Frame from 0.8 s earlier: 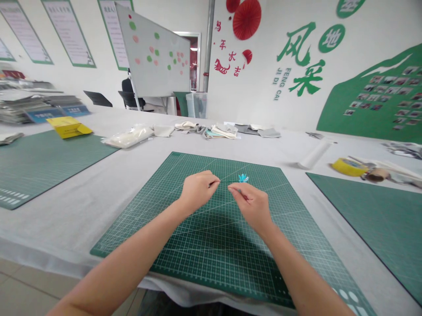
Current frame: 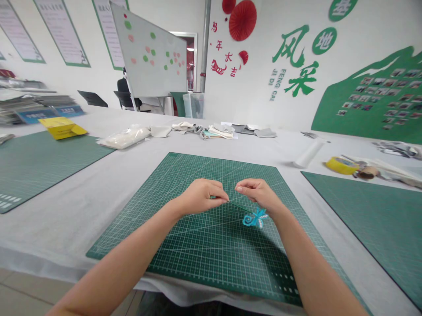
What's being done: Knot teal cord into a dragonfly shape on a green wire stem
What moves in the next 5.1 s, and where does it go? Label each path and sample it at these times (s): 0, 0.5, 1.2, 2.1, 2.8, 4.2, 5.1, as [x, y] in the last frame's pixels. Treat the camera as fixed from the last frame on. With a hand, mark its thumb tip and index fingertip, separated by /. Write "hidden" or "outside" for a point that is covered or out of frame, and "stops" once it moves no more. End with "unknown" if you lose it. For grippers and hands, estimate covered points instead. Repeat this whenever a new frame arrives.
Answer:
teal cord ornament on green wire stem: [254, 217] [245, 174] [244, 161] [239, 161] [252, 190] [239, 183] [237, 177]
left hand: [225, 200]/[231, 205] [219, 179]/[220, 181] [219, 177]/[218, 178] [223, 185]/[219, 184] [228, 203]/[225, 202] [220, 195]/[218, 195] [218, 190]/[217, 190]
right hand: [236, 188]/[235, 190] [225, 193]/[226, 196] [223, 194]/[223, 198] [243, 184]/[239, 172] [264, 168]/[261, 171] [261, 174]/[258, 172] [257, 171]/[253, 174]

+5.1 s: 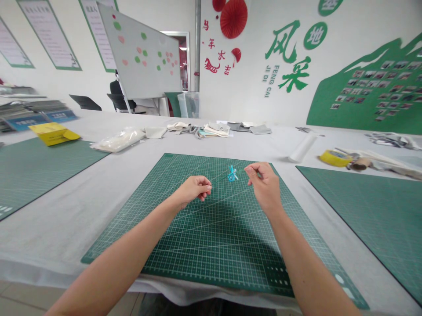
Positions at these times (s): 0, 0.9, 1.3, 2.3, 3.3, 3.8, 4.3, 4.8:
teal cord ornament on green wire stem: [231, 175] [230, 173] [231, 173] [237, 173] [237, 172] [233, 166] [235, 164] [238, 166]
right hand: [249, 167]/[246, 171] [237, 175]/[239, 174] [240, 175]/[239, 177] [253, 167]/[253, 170] [253, 167]/[255, 170] [246, 171]/[248, 172] [243, 177]/[242, 174] [244, 173]/[243, 172]

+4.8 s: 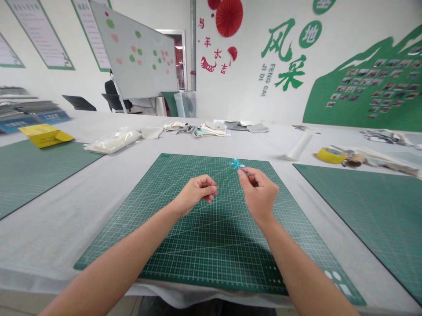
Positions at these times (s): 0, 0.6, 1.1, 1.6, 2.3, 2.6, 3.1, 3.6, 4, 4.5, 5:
left hand: [218, 188]/[215, 189] [216, 187]/[213, 188] [208, 184]/[210, 190] [209, 186]/[209, 189] [210, 185]/[210, 188] [210, 183]/[209, 185] [213, 184]/[213, 184] [212, 183]/[214, 180] [210, 184]/[213, 181] [208, 184]/[214, 181] [206, 180]/[211, 178]
right hand: [241, 172]/[240, 171] [249, 171]/[249, 168] [236, 175]/[232, 176] [247, 171]/[243, 171] [252, 173]/[250, 172] [242, 171]/[243, 167] [244, 170]/[240, 171] [241, 172]/[238, 174] [241, 172]/[239, 174] [245, 171]/[242, 173] [239, 175]/[237, 176]

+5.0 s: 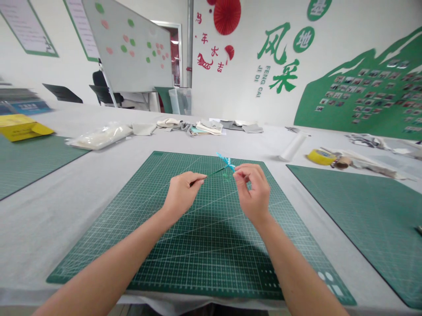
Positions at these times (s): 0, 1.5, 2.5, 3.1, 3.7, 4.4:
teal cord ornament on green wire stem: [227, 165] [232, 159] [237, 164] stops
left hand: [202, 180]/[208, 178] [214, 185]/[216, 182] [220, 190]/[220, 187] [220, 190]/[221, 187] [213, 188]/[218, 185] [214, 186]/[216, 183]
right hand: [237, 175]/[235, 177] [244, 169]/[243, 172] [239, 174]/[237, 174] [245, 172]/[242, 168] [244, 171]/[242, 173] [246, 172]/[246, 173]

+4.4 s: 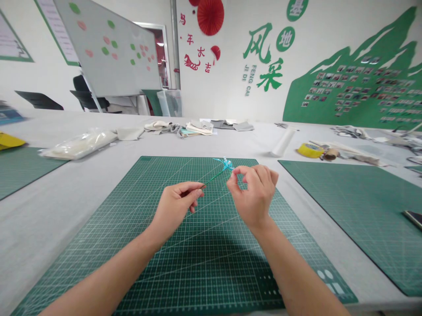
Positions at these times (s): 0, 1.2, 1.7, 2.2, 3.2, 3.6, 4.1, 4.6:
left hand: [203, 191]/[206, 187] [203, 191]/[208, 188] [201, 191]/[205, 186] [196, 189]/[203, 184] [192, 190]/[201, 182] [191, 190]/[200, 182] [192, 188]/[201, 182] [200, 189]/[205, 186]
right hand: [236, 173]/[236, 174] [227, 177]/[226, 169] [226, 181]/[223, 179] [226, 175]/[224, 177] [230, 176]/[230, 174] [233, 173]/[233, 173] [236, 172]/[234, 174] [233, 178]/[231, 179]

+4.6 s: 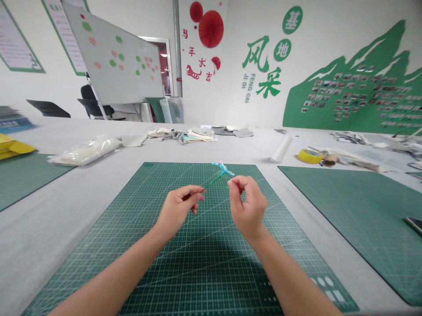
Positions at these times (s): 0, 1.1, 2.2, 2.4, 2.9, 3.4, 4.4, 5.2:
teal cord ornament on green wire stem: [221, 171] [223, 173] [220, 183] [218, 185] [220, 175] [218, 169] [219, 169] [220, 172]
right hand: [232, 184]/[231, 186] [237, 183]/[235, 185] [219, 207]/[218, 206] [218, 211]/[216, 210] [239, 188]/[237, 190] [230, 186]/[228, 188] [232, 180]/[234, 175] [230, 177]/[228, 178]

